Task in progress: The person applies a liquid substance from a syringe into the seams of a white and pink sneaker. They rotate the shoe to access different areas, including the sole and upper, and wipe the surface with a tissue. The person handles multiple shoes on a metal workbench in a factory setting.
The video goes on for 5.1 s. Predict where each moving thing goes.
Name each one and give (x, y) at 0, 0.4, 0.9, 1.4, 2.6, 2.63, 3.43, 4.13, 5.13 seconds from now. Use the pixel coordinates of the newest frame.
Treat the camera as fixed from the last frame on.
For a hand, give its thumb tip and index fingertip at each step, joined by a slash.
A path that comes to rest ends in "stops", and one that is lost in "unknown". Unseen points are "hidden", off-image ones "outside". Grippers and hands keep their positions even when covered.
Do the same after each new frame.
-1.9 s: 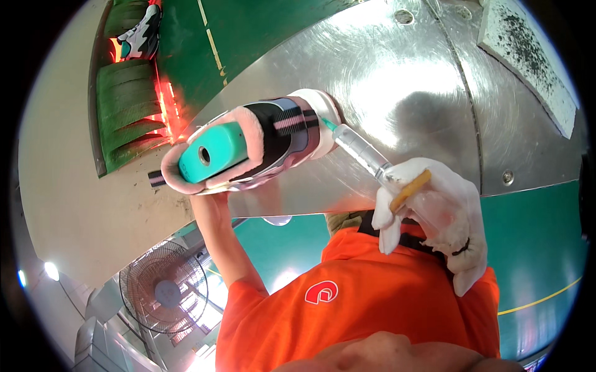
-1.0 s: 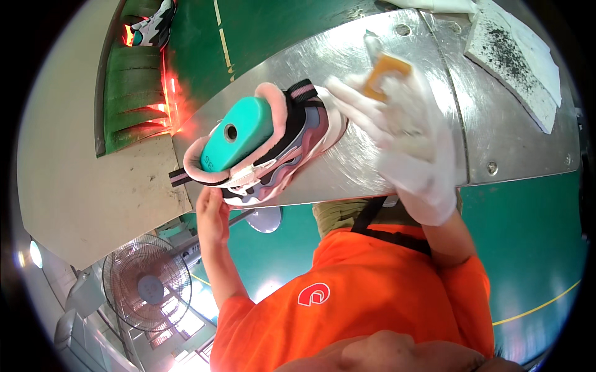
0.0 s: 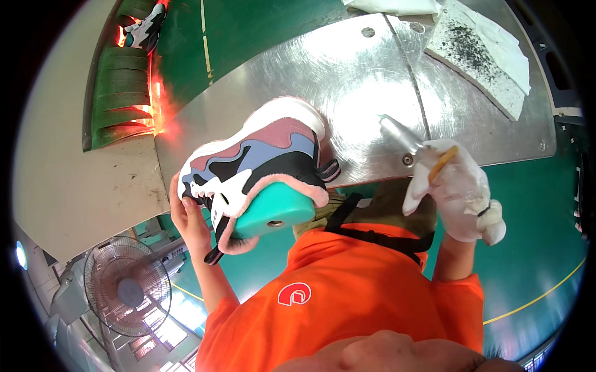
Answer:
white and pink sneaker on a teal last: (253, 169) (254, 173) (253, 165) (240, 156) (253, 159) (253, 159) (261, 171) (243, 171) (241, 167)
clear syringe with a green tip: (424, 153) (370, 149) (378, 155) (356, 149) (336, 169) (335, 172) (302, 213) (207, 132) (288, 130)
left hand: (183, 195)/(182, 173) (183, 197)/(183, 175) (178, 191)/(184, 169) (198, 204)/(202, 195) (204, 228)/(205, 212) (198, 230)/(200, 217) (231, 177)/(268, 161) (236, 189)/(236, 171) (256, 203)/(257, 195)
right hand: (494, 222)/(417, 130) (472, 215)/(365, 143) (418, 197)/(365, 156) (393, 224)/(349, 156) (348, 265)/(328, 172) (344, 269)/(327, 173) (292, 291)/(292, 213) (223, 121)/(234, 119) (157, 145)/(330, 102)

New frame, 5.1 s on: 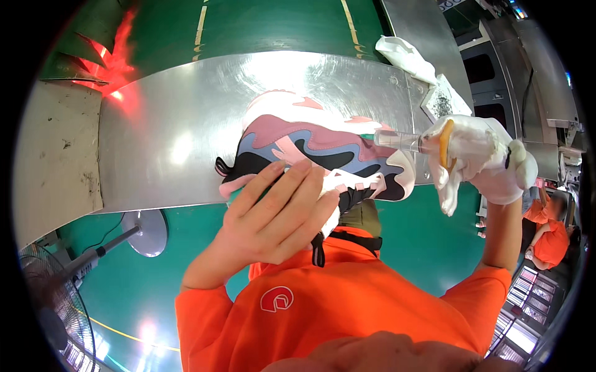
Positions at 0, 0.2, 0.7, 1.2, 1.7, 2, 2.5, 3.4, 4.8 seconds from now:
white and pink sneaker on a teal last: (317, 156) (321, 154) (341, 154) (354, 158) (357, 171) (360, 175) (360, 176) (382, 142) (382, 144)
clear syringe with a green tip: (421, 143) (429, 146) (443, 151) (448, 160) (435, 177) (430, 186) (437, 197) (388, 191) (394, 185)
left hand: (312, 198)/(326, 189) (309, 196)/(326, 185) (308, 187)/(328, 175) (314, 192)/(322, 172) (328, 216)/(313, 202) (332, 218)/(317, 208) (331, 215)/(320, 207) (341, 159)/(328, 113) (338, 164)/(338, 123)
right hand: (521, 165)/(425, 133) (520, 181)/(432, 138) (519, 179)/(452, 146) (517, 185)/(441, 155) (486, 214)/(444, 179) (473, 227)/(437, 187) (477, 241)/(447, 209) (383, 259)/(395, 194) (388, 250)/(400, 191)

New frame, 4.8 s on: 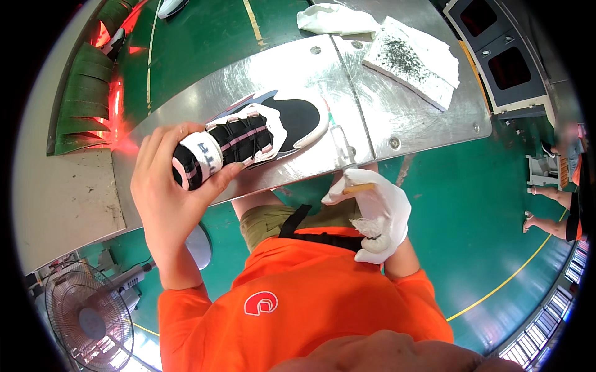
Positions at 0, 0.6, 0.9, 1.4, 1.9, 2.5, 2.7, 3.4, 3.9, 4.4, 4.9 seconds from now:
white and pink sneaker on a teal last: (251, 133) (248, 145) (201, 155) (196, 166) (192, 156) (185, 151) (188, 138) (184, 178) (180, 184) (173, 180) (174, 174)
clear syringe with a green tip: (350, 169) (362, 176) (368, 88) (370, 76) (372, 65) stops
crumpled white tissue: (337, 20) (337, 20) (337, 20) (290, 27) (315, 26) (280, 106) (282, 119) (310, 89) (231, 65) (167, 133) (210, 108)
left hand: (231, 165)/(200, 133) (229, 176)/(199, 146) (198, 199)/(164, 189) (201, 205)/(181, 204) (195, 198)/(167, 186) (186, 189)/(160, 172) (174, 167)/(150, 142) (184, 215)/(173, 193) (191, 220)/(194, 219) (185, 212)/(187, 210) (179, 208)/(182, 206)
right hand: (353, 250)/(343, 175) (362, 255)/(361, 180) (370, 130)/(375, 65) (288, 29)/(293, 28) (329, 27)/(325, 22) (287, 137)/(262, 106) (287, 117)/(284, 87) (306, 63)/(303, 52) (238, 72)/(232, 64) (177, 143)/(164, 150) (214, 102)/(205, 97)

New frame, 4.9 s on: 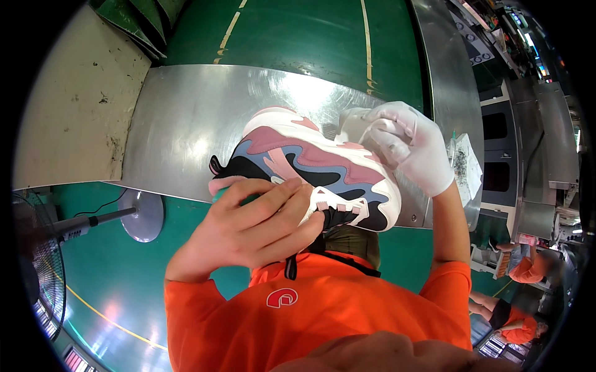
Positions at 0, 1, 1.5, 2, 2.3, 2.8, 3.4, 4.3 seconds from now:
white and pink sneaker on a teal last: (309, 172) (322, 173) (332, 179) (337, 178) (343, 117) (314, 134) (326, 148) (303, 111)
crumpled white tissue: (356, 126) (404, 91) (465, 116) (467, 134) stops
left hand: (287, 210)/(316, 216) (292, 210)/(312, 205) (290, 210)/(314, 196) (305, 203)/(320, 179) (298, 131)/(263, 91) (265, 147)/(243, 122) (285, 182)/(248, 150) (286, 74)/(268, 60)
right hand: (379, 133)/(372, 121) (419, 100)/(419, 86) (465, 129)/(473, 120) (421, 225)/(442, 177) (420, 219)/(441, 173) (431, 203)/(449, 157) (428, 218)/(435, 175) (423, 185)/(453, 171)

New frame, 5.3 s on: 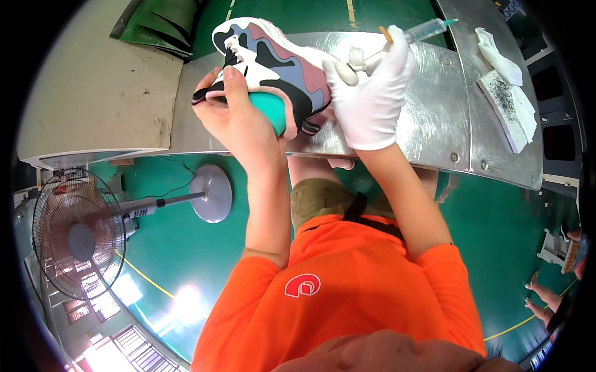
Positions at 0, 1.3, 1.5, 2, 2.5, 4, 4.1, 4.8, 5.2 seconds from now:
white and pink sneaker on a teal last: (270, 76) (411, 87) (420, 87) (413, 84) hidden (419, 84) (420, 85) (413, 83) (399, 78)
clear syringe with a green tip: (400, 39) (513, 144) (490, 161) (447, 141) (428, 142) (438, 146) (444, 146) (442, 148) (468, 124)
left hand: (229, 70)/(223, 75) (420, 70)/(405, 35) (422, 62)/(415, 35) (408, 60)/(398, 31) unknown
right hand: (323, 68)/(387, 30) (493, 161)/(519, 139) (472, 195)/(493, 153) (460, 208)/(475, 163) (451, 234)/(468, 207) (446, 233)/(433, 144) (448, 229)/(442, 146) (441, 227)/(444, 147) (442, 159)/(467, 111)

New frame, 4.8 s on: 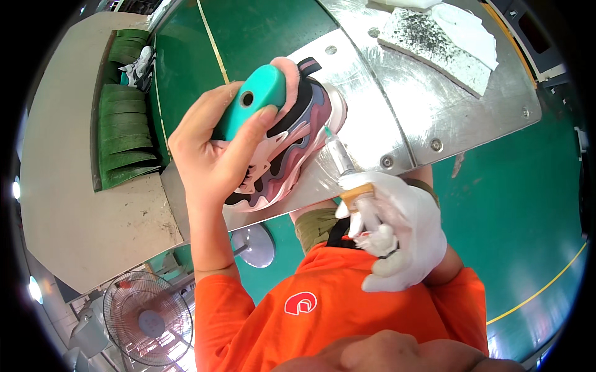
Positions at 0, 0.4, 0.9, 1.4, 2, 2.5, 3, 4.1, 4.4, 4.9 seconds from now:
white and pink sneaker on a teal last: (279, 138) (268, 145) (254, 152) (273, 157) (295, 145) (301, 146) (291, 156) (168, 38) (195, 3) (191, 20)
clear syringe with a green tip: (350, 180) (386, 120) (349, 122) (441, 82) (451, 98) stops
left hand: (266, 114)/(247, 92) (253, 99)/(240, 82) (247, 84)/(239, 71) (248, 115)/(243, 90) (259, 110)/(255, 84) (265, 101)/(260, 77) (266, 98)/(264, 77) (155, 13)/(150, 11) (226, 13)/outside (260, 58)/(259, 51)
right hand: (365, 273)/(348, 180) (369, 182)/(363, 115) (331, 175)/(320, 116) (412, 129)/(420, 84) (355, 118)/(359, 123) (354, 120)/(358, 122) (354, 119)/(357, 119) (441, 94)/(452, 82) (439, 86)/(454, 81) (453, 76)/(459, 68)

